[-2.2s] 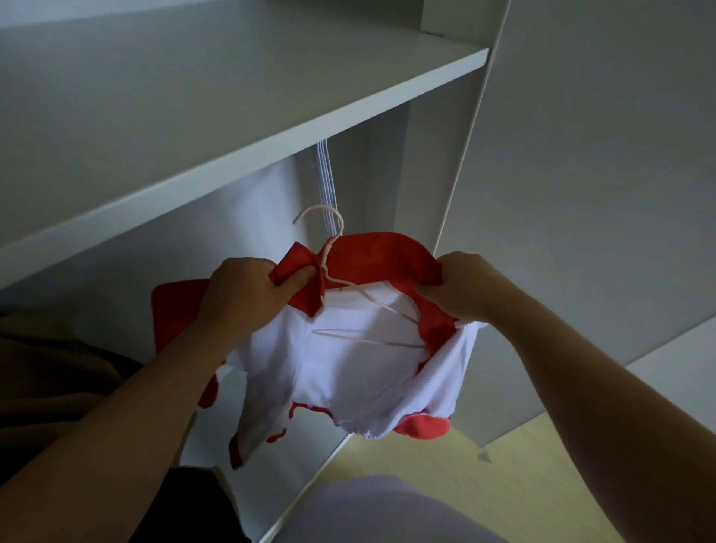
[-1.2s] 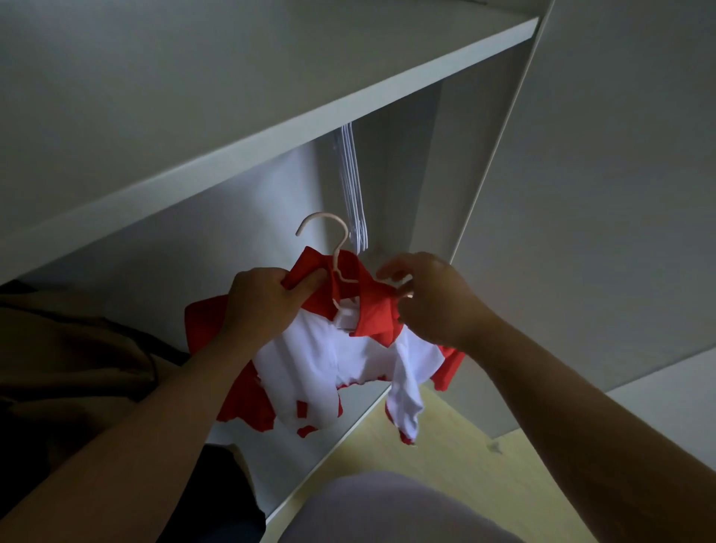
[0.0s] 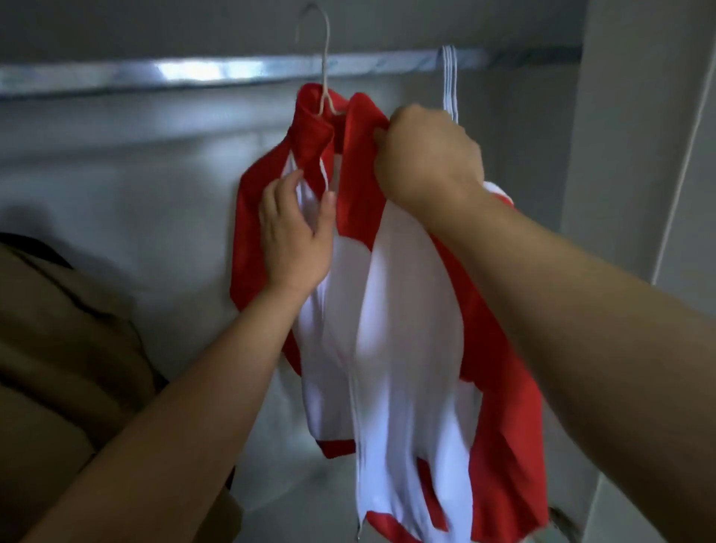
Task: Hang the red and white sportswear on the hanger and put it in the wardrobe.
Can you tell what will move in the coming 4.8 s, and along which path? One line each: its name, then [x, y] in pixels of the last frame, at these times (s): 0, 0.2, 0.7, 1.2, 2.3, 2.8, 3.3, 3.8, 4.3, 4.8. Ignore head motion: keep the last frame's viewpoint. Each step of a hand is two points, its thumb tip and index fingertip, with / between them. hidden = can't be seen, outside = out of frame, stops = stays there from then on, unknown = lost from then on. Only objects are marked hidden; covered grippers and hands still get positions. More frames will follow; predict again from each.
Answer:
red and white sports jacket: [386, 319] [369, 302] [378, 313] [366, 308] [367, 295] [361, 323] [343, 338] [359, 334] stops
pale pink wire hanger: [327, 103] [324, 87] [324, 120] [313, 223] hidden hidden hidden hidden hidden hidden
left hand: [327, 195]/[302, 181] [334, 212]/[307, 208] [323, 229]/[311, 200] [334, 396]/[314, 392] [325, 449]/[327, 452] [343, 496]/[352, 505] [336, 490]/[342, 499] [349, 482]/[348, 473] stops
right hand: [385, 126]/[394, 134] [365, 118]/[380, 123] [364, 150]/[383, 146] [369, 440]/[361, 417] [406, 475]/[402, 488] [393, 479]/[400, 472] [361, 512]/[351, 498] [350, 503]/[356, 501] [355, 511]/[358, 514] [358, 504]/[354, 502]

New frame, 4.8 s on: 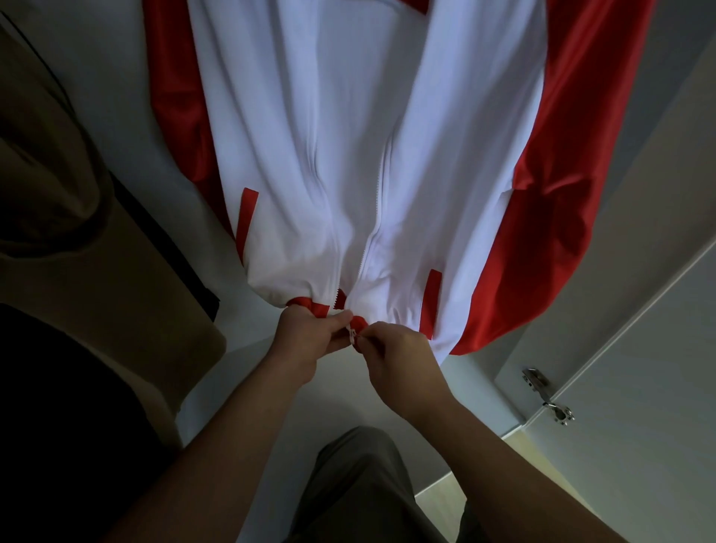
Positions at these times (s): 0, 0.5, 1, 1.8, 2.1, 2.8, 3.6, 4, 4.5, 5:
red and white sports jacket: [380, 140] [378, 140] [373, 142] [375, 149] [376, 149] [374, 149] [381, 143] [386, 143] [399, 148] [389, 132]
left hand: [352, 315]/[346, 305] [353, 315]/[347, 302] [315, 313]/[316, 306] [333, 324]/[310, 299] [333, 327]/[310, 304] [333, 333]/[310, 312] [320, 356]/[312, 322] [322, 370]/[320, 344] [347, 327]/[323, 320] [353, 283]/[333, 282]
right hand: [359, 337]/[353, 337] [348, 339]/[356, 351] [340, 338]/[352, 355] [330, 344]/[341, 354] [327, 345]/[336, 352] [329, 342]/[340, 352] [322, 349]/[344, 355] [326, 359]/[334, 364] [340, 297]/[351, 315] [352, 257]/[359, 266]

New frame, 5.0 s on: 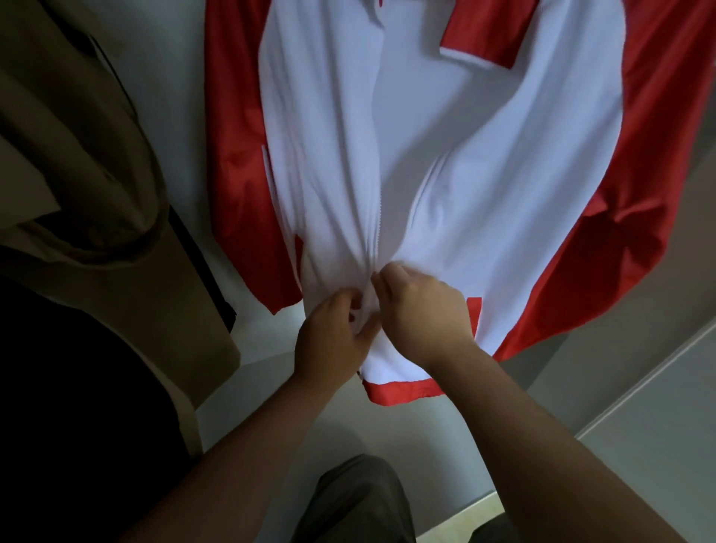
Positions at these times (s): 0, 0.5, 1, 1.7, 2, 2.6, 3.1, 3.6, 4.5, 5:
red and white sports jacket: [431, 174] [432, 152] [437, 143] [432, 147] [434, 147] [442, 128] [437, 135] [436, 139] [440, 148] [423, 156]
left hand: [383, 312]/[360, 309] [382, 251]/[368, 267] [397, 209]/[380, 229] [421, 113]/[403, 135] [433, 81]/[410, 97] outside/[375, 2] outside outside outside outside
right hand: [385, 287]/[393, 297] [390, 236]/[404, 247] [422, 139]/[438, 164] [440, 20]/[459, 49] outside/[463, 10] outside outside outside outside outside

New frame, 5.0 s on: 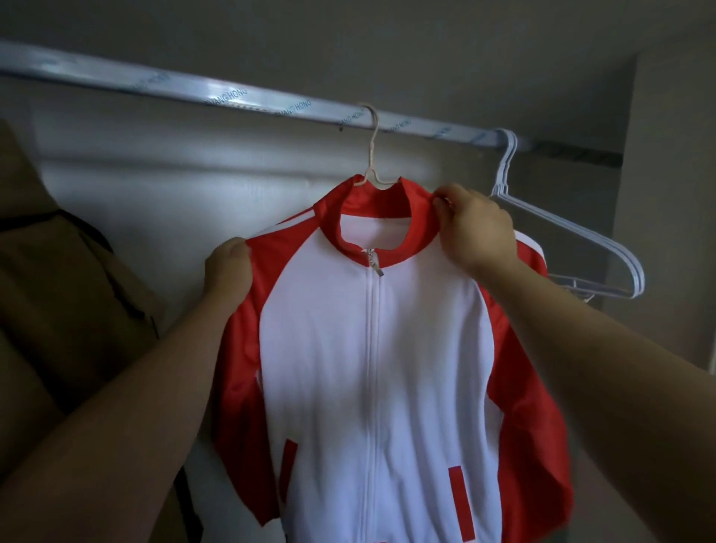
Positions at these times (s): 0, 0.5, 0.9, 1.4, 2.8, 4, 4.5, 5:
red and white sports jacket: [380, 375] [386, 376] [417, 383] [395, 388] [108, 285] hidden hidden hidden
pale pink wire hanger: [370, 177] [388, 175] [393, 175] [385, 155] hidden hidden hidden hidden
white wire hanger: hidden hidden hidden hidden [524, 234] [520, 222] [529, 254] outside
left hand: [239, 250]/[252, 255] [240, 251]/[241, 252] [297, 242]/[293, 226] [369, 213]/[394, 206] [427, 260]/[420, 269] [562, 189]/[561, 218] [630, 237]/[624, 266] outside
right hand: [440, 197]/[436, 200] [459, 199]/[448, 207] [462, 187]/[476, 220] [428, 265]/[434, 280] [533, 256]/[507, 285] [680, 282]/[665, 299] outside/[692, 299] outside

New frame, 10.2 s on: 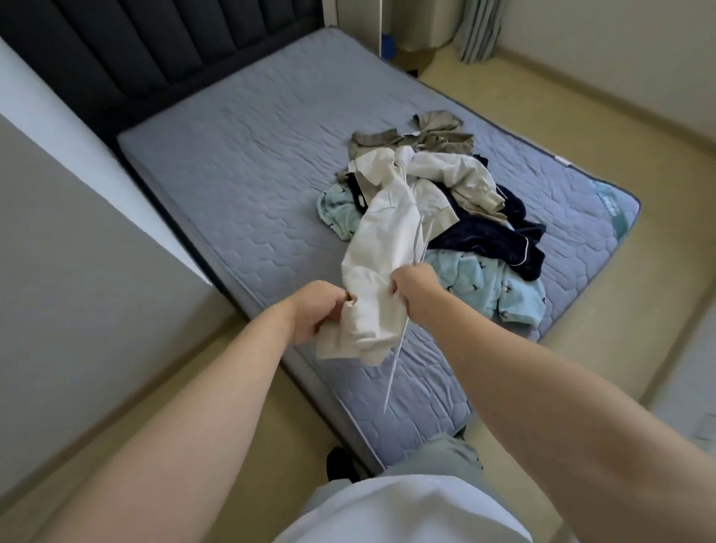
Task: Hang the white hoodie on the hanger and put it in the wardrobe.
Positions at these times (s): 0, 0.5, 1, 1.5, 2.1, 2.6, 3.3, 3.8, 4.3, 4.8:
white wire hanger: [405, 313] [394, 283] [423, 336] [353, 245] [505, 289] [477, 226] [466, 152] [488, 105] [632, 65] [590, 171]
white hoodie with black lettering: [386, 241] [393, 298] [370, 276] [355, 327] [403, 325] [378, 280] [412, 321] [425, 303] [444, 298] [410, 299]
left hand: [344, 315]/[355, 319] [376, 320]/[385, 321] [363, 350]/[378, 333] [310, 309]/[305, 316] [356, 243]/[386, 253] [446, 139]/[453, 151] [368, 233]/[377, 212] [393, 281]/[397, 280] [362, 246]/[363, 250] [426, 170]/[406, 178]
right hand: [399, 287]/[396, 278] [409, 353]/[414, 336] [366, 287]/[387, 305] [371, 298]/[357, 292] [444, 279]/[461, 273] [368, 252]/[415, 221] [422, 172]/[434, 165] [443, 173]/[486, 160] [573, 106]/[614, 127] [562, 182]/[576, 214]

